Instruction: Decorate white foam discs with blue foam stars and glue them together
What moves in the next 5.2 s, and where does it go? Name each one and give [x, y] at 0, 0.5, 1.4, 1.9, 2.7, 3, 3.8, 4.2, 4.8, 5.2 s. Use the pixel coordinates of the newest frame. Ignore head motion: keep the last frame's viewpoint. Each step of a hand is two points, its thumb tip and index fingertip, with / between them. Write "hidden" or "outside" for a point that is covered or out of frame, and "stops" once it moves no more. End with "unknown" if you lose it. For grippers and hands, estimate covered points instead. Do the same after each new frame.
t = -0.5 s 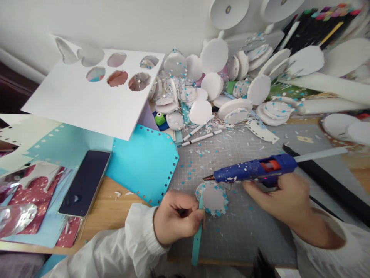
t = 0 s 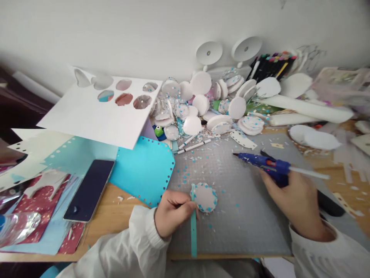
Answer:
teal tweezers: [194, 222] [208, 243] [242, 172] [236, 170] [230, 174] [230, 174] [229, 174] stops
tiny white foam star: [193, 186] [192, 192] [207, 174] [205, 180] [206, 190] [206, 190] [206, 189] [206, 190] stops
left hand: [199, 201]/[199, 222] [198, 205]/[193, 247] [216, 214]/[201, 180] [211, 213]/[206, 182] [211, 225]/[209, 187] [211, 227]/[210, 187] [213, 229]/[210, 186] [213, 229]/[210, 186] [213, 229]/[210, 187] [213, 233]/[211, 189]

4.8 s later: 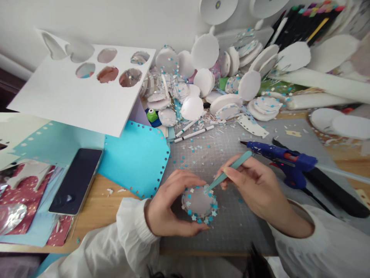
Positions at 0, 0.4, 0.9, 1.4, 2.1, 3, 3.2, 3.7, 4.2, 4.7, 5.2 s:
teal tweezers: [230, 171] [231, 169] [248, 164] [252, 192] [253, 197] [308, 177] [284, 160] [266, 155] [226, 167] [209, 172] [246, 166]
white foam disc rimmed with blue and white stars: [200, 204] [200, 205] [205, 197] [215, 211] [215, 211] [215, 211] [215, 211] [207, 199] [190, 197] [186, 194] [191, 190]
left hand: [211, 235]/[210, 186] [211, 239]/[211, 189] [212, 226]/[211, 180] [213, 221]/[211, 195] [218, 213]/[204, 217] [125, 220]/[133, 243] [157, 203]/[161, 227] [216, 211]/[208, 186] [190, 217]/[194, 184] [193, 217]/[181, 187] [190, 207]/[197, 179]
right hand: [226, 170]/[224, 172] [230, 166]/[228, 168] [251, 165]/[249, 162] [260, 192]/[255, 189] [251, 202]/[249, 200] [302, 182]/[297, 175] [287, 162]/[279, 156] [265, 154]/[262, 150] [216, 167]/[220, 167] [203, 172]/[204, 174] [235, 165]/[245, 170]

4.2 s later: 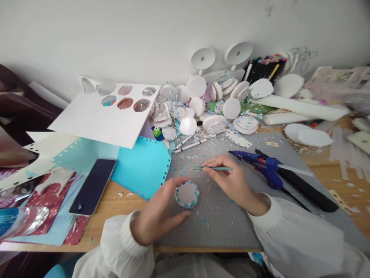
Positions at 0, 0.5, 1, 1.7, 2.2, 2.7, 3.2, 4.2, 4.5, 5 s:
blue hot glue gun: [261, 162] [261, 162] [261, 162] [261, 162] [261, 162] [261, 162] [261, 162] [257, 162] [263, 156] [233, 163]
teal tweezers: [214, 168] [202, 174] [225, 165] [217, 179] [221, 177] [221, 172] [232, 168] [173, 237] [168, 209] [175, 205]
white foam disc rimmed with blue and white stars: [187, 194] [185, 194] [189, 190] [193, 183] stops
tiny blue foam star: hidden hidden [198, 163] [185, 181] [193, 180] [195, 177] [200, 165] [177, 173] [170, 175] [182, 180]
left hand: [187, 210]/[190, 181] [191, 211]/[180, 185] [187, 200]/[191, 177] [191, 186]/[195, 182] [188, 183]/[193, 185] [188, 184]/[194, 184] [162, 190]/[163, 206] [176, 210]/[176, 227] [173, 191]/[173, 210] [182, 186]/[179, 209]
right hand: [206, 168]/[210, 169] [197, 174]/[199, 175] [218, 165]/[225, 168] [213, 180]/[220, 180] [215, 178]/[220, 178] [218, 172]/[224, 175] [225, 170]/[233, 173] [266, 178]/[282, 170] [259, 168]/[266, 168] [225, 170]/[234, 180]

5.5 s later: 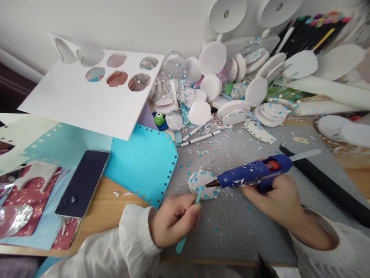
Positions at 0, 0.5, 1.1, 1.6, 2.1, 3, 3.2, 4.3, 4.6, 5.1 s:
blue hot glue gun: [254, 172] [253, 173] [256, 175] [294, 155] [292, 159] stops
teal tweezers: [190, 220] [190, 220] [190, 219] [196, 240] [213, 273] [298, 214] [294, 211] [276, 206] [274, 203] [267, 194]
white foam disc rimmed with blue and white stars: [203, 184] [203, 184] [203, 184] [203, 184] [203, 184] [204, 185] [203, 187] [205, 195] stops
tiny blue foam star: [202, 188] [202, 188] [203, 188] [200, 196] [212, 191] [234, 181] [230, 185] [221, 195] stops
left hand: [202, 205]/[192, 229] [203, 205]/[190, 228] [202, 206]/[189, 228] [206, 216]/[201, 239] [211, 223]/[221, 248] [220, 208]/[213, 168] [216, 204]/[212, 173] [222, 218]/[213, 183] [221, 219]/[212, 183] [221, 223]/[214, 185]
right hand: [243, 180]/[258, 197] [244, 181]/[259, 199] [244, 180]/[252, 186] [284, 164]/[298, 164] outside [271, 202]/[292, 225] [270, 203]/[289, 220] [255, 200]/[272, 210] [255, 198]/[268, 203] [254, 190]/[263, 193]

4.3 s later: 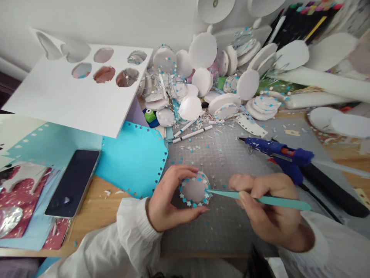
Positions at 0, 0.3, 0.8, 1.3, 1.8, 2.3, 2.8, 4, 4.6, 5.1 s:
teal tweezers: [259, 199] [257, 196] [251, 188] [248, 184] [248, 183] [246, 185] [261, 168] outside outside [361, 257]
white foam disc rimmed with blue and white stars: [195, 191] [195, 191] [195, 193] [195, 194] [194, 194] [194, 194] [195, 192] [197, 209] stops
left hand: [209, 214]/[200, 178] [208, 215]/[199, 179] [208, 218]/[200, 181] [209, 220]/[200, 181] [207, 219]/[199, 182] [207, 218]/[199, 181] [205, 211]/[201, 180] outside [153, 276]/outside [147, 204]/[149, 206]
right hand: [240, 194]/[255, 204] [240, 192]/[251, 196] [239, 184]/[247, 187] [238, 181]/[245, 184] [239, 178]/[245, 181] [236, 183]/[240, 184] [254, 164]/[256, 163] outside outside [338, 250]/[359, 257]

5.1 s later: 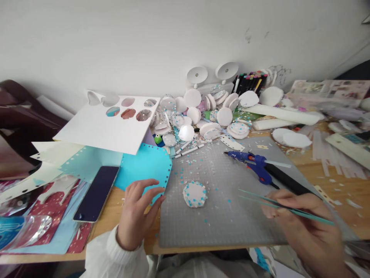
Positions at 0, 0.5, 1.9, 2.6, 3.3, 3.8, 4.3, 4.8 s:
teal tweezers: [284, 208] [235, 210] [206, 172] [205, 172] [221, 165] [212, 170] [212, 170] [214, 175]
white foam disc rimmed with blue and white stars: [195, 194] [195, 194] [148, 209] [170, 208] [194, 188] [193, 184] stops
left hand: [161, 196]/[163, 197] [156, 193]/[159, 202] [143, 219]/[136, 196] [170, 220]/[165, 196] [200, 203]/[197, 178] [187, 184]/[190, 175] [186, 180]/[188, 181] [189, 182]/[191, 184]
right hand: [278, 209]/[281, 206] [230, 210]/[227, 209] [204, 173]/[201, 172] [203, 174]/[200, 173] [223, 166]/[223, 164] [213, 168]/[214, 168] [213, 170]/[213, 168] [214, 176]/[214, 173]

